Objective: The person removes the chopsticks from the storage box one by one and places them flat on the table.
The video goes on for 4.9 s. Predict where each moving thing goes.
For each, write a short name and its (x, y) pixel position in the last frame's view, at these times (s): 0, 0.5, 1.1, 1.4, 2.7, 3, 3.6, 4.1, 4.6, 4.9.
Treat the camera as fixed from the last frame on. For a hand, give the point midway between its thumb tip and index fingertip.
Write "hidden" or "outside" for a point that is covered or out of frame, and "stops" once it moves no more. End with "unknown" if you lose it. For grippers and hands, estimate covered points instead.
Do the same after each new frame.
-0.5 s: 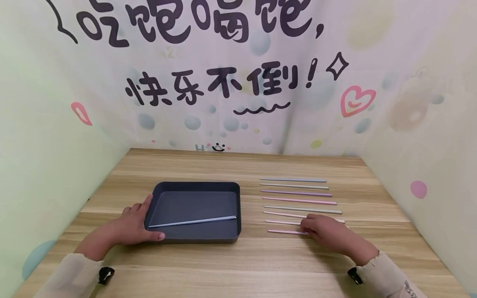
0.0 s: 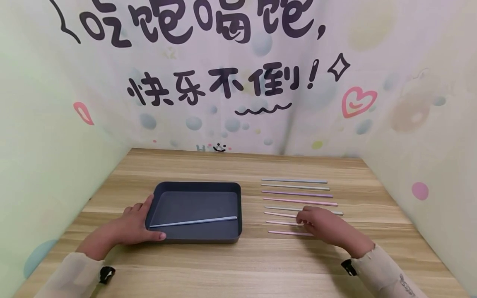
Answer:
right hand: (299, 224) (264, 210) (221, 203) (207, 205) (188, 212) (188, 215) (190, 222) (190, 221) (189, 216) (189, 215)

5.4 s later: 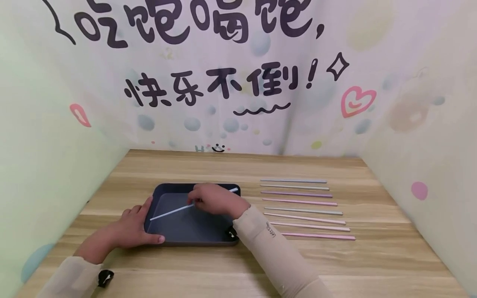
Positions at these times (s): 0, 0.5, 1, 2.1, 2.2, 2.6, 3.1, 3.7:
light blue chopstick: (194, 204) (212, 196) (243, 194) (291, 212) (295, 213) (309, 228) (314, 242) (313, 243)
right hand: (191, 205) (210, 196) (238, 194) (287, 211) (290, 214) (303, 228) (307, 241) (307, 243)

